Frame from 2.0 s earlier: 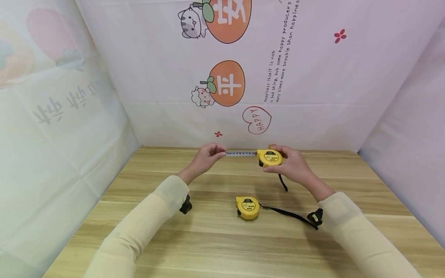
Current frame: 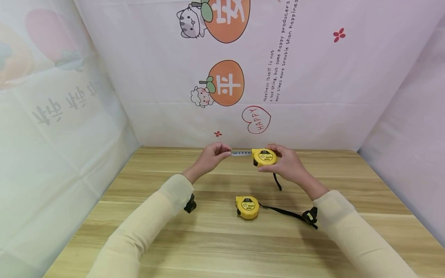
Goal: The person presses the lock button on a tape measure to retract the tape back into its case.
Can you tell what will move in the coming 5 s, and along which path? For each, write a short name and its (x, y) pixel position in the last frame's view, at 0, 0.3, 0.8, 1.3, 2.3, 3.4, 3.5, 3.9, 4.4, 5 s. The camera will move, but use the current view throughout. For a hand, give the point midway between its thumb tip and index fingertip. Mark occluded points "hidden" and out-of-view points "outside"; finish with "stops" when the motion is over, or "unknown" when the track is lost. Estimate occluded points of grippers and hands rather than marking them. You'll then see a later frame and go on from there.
yellow tape measure: (264, 157) (263, 157) (261, 157) (259, 157) (257, 157) (253, 157) stops
right hand: (265, 159) (264, 159) (263, 159) (261, 159) (259, 159) (255, 160) stops

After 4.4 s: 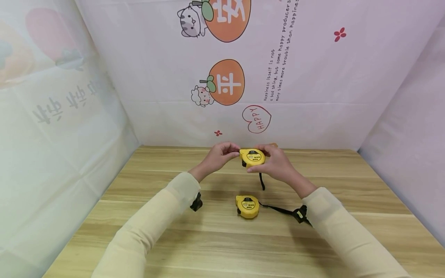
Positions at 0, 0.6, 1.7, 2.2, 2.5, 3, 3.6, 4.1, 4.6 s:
yellow tape measure: (252, 158) (253, 158) (251, 161) (251, 162) (250, 163) (249, 165) (249, 168) (248, 172) (248, 174)
left hand: (244, 153) (244, 153) (248, 162) (247, 163) (247, 164) (246, 165) (246, 169) (246, 172) (245, 174)
right hand: (255, 160) (254, 160) (253, 164) (252, 165) (252, 166) (253, 167) (253, 171) (252, 174) (251, 176)

